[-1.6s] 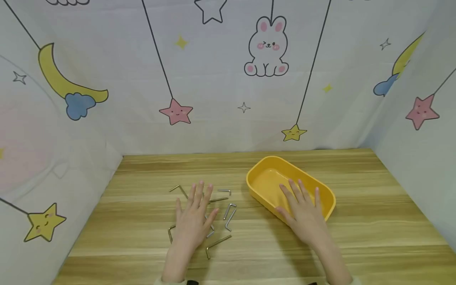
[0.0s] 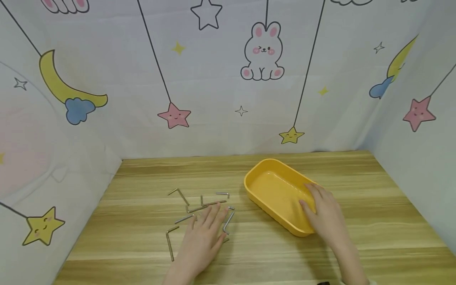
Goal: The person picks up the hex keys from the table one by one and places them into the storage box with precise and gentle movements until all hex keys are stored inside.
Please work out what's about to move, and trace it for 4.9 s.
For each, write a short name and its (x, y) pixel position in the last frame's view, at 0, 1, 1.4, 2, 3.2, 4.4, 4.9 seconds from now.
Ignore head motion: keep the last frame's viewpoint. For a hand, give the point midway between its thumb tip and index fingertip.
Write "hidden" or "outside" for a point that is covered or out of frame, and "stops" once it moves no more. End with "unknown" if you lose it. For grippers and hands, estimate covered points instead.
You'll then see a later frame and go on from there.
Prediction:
left hand: (224, 219) (224, 235) (224, 238) (220, 239) (218, 240) (223, 244) (227, 243)

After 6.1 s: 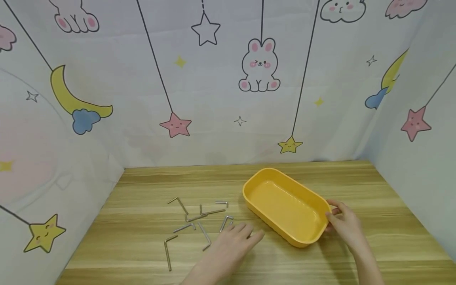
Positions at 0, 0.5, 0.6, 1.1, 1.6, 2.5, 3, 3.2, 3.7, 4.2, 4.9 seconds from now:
brass-colored hex key: hidden hidden hidden (276, 217) (282, 213) (289, 211) (293, 209) stops
left hand: (250, 236) (255, 226) (256, 225) (267, 216) (270, 210) (275, 208) (278, 207) (279, 207) (279, 209) stops

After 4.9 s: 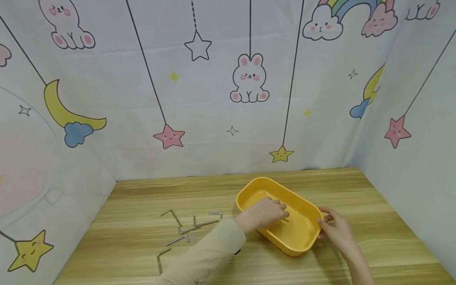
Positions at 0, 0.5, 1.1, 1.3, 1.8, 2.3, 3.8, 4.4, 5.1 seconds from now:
brass-colored hex key: (284, 220) (279, 224) (274, 226) stops
left hand: (276, 215) (277, 217) (274, 214) (273, 213) (268, 212) (261, 212) (233, 236) (225, 240) (221, 242)

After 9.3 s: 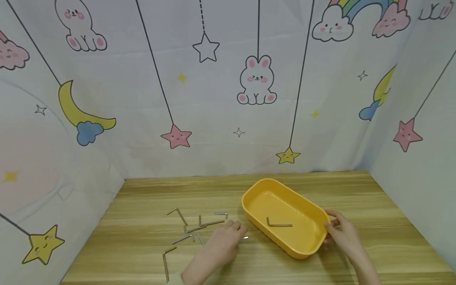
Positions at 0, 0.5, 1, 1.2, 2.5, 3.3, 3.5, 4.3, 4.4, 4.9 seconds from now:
silver hex key: (244, 237) (248, 239) (254, 237) (257, 234) (268, 219) (275, 214) (276, 214) stops
left hand: (234, 237) (238, 239) (244, 235) (247, 232) (256, 217) (265, 212) (267, 212) (265, 208) (265, 207) (269, 209)

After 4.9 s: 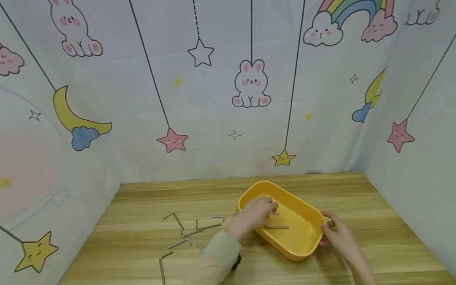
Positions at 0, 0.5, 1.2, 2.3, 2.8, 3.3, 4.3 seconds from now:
silver hex key: (274, 214) (279, 218) (286, 223) (283, 226) stops
left hand: (265, 211) (272, 215) (280, 220) (273, 214) (272, 219) (270, 226) (257, 249)

